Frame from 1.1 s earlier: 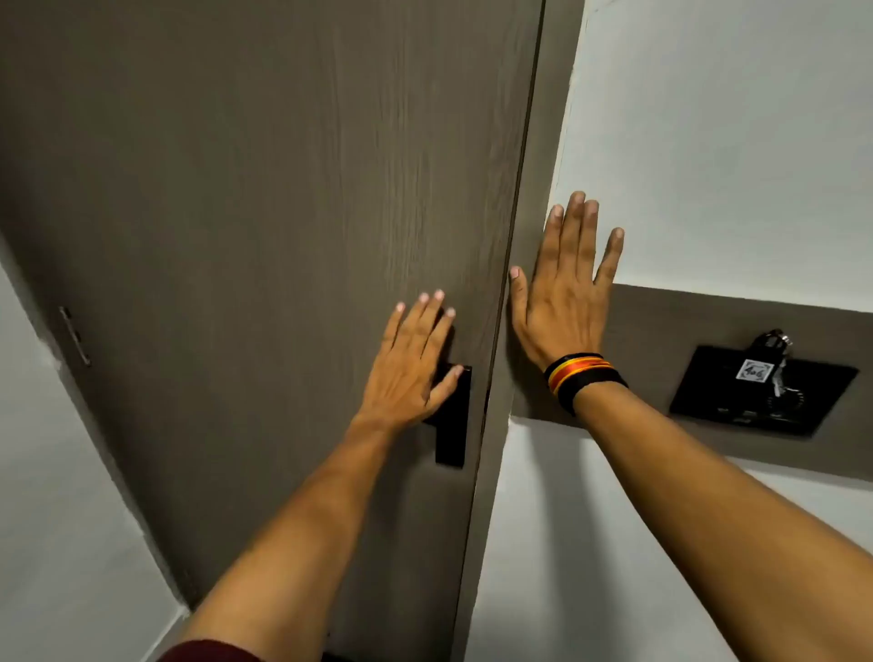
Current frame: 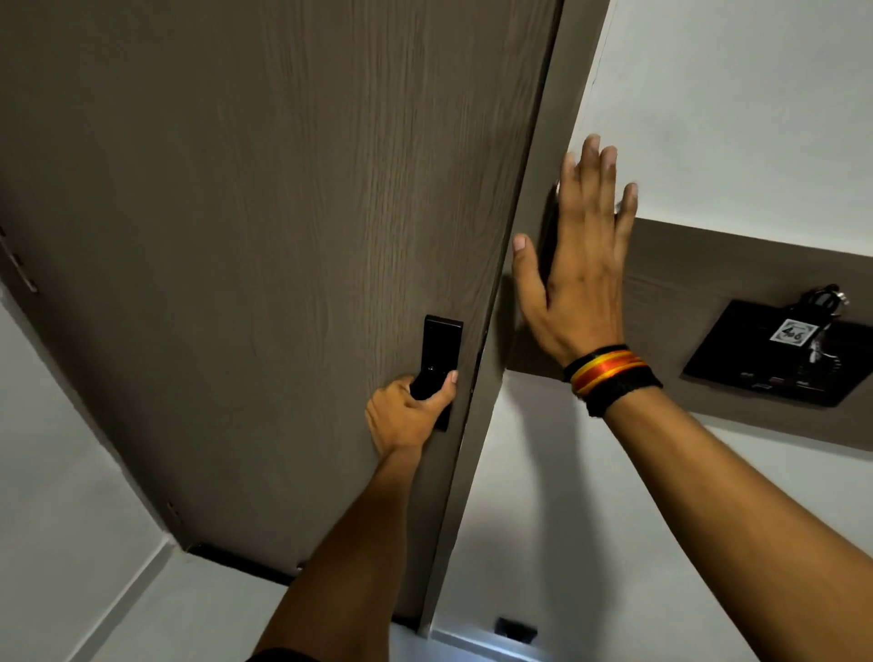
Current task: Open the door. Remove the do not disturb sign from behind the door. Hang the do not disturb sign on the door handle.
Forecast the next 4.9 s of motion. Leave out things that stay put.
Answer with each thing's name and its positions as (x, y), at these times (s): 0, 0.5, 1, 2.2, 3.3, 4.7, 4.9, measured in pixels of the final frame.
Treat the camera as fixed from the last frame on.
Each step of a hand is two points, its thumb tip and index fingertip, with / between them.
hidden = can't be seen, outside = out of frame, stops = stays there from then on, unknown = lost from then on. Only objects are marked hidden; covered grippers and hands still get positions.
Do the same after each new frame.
brown wooden door with black handle: (280, 266) (262, 280) (224, 310) (19, 434) (237, 291) (292, 239) (288, 241)
white do not disturb sign: hidden hidden hidden (237, 563) (527, 370) (592, 313) (589, 311)
left hand: (454, 374)/(430, 408) (432, 423)/(379, 431) (347, 524)/(288, 517) outside (382, 484)/(339, 504) (459, 368)/(412, 398) (461, 372)/(402, 390)
right hand: (529, 231)/(585, 159) (507, 418)/(516, 367) (423, 527)/(415, 476) (240, 558)/(216, 504) (521, 323)/(535, 349) (586, 261)/(600, 283) (583, 261)/(597, 283)

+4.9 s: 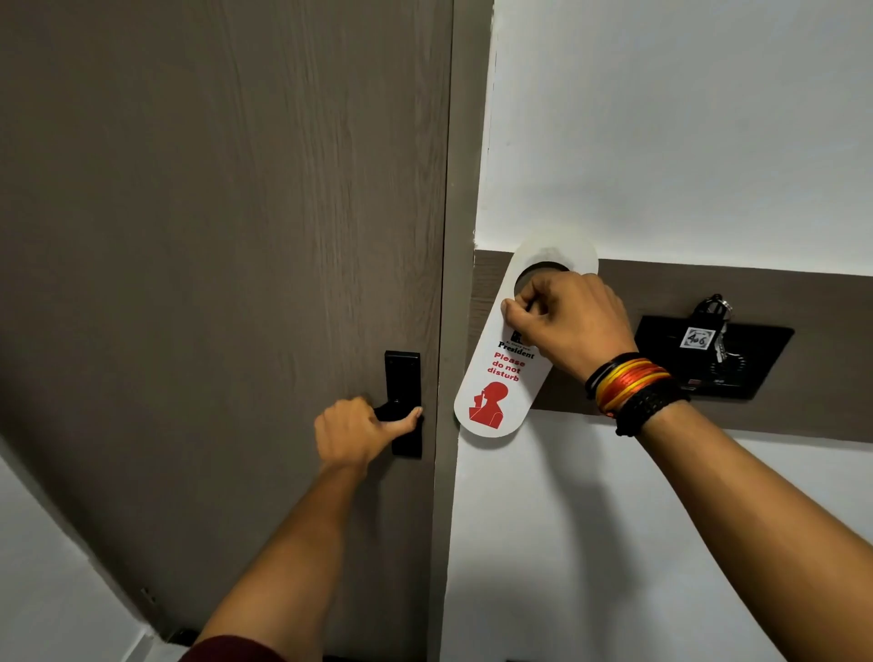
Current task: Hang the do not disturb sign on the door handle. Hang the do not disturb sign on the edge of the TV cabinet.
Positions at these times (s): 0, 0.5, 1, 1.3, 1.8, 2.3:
white do not disturb sign: (518, 341) (485, 379) (490, 368) (606, 409) outside outside
left hand: (420, 410)/(366, 435) (425, 406)/(383, 403) (458, 357)/(464, 363) (563, 397)/(571, 407) outside outside
right hand: (505, 298)/(521, 315) (471, 340)/(488, 358) (515, 321)/(509, 329) (647, 428)/(640, 429) outside outside

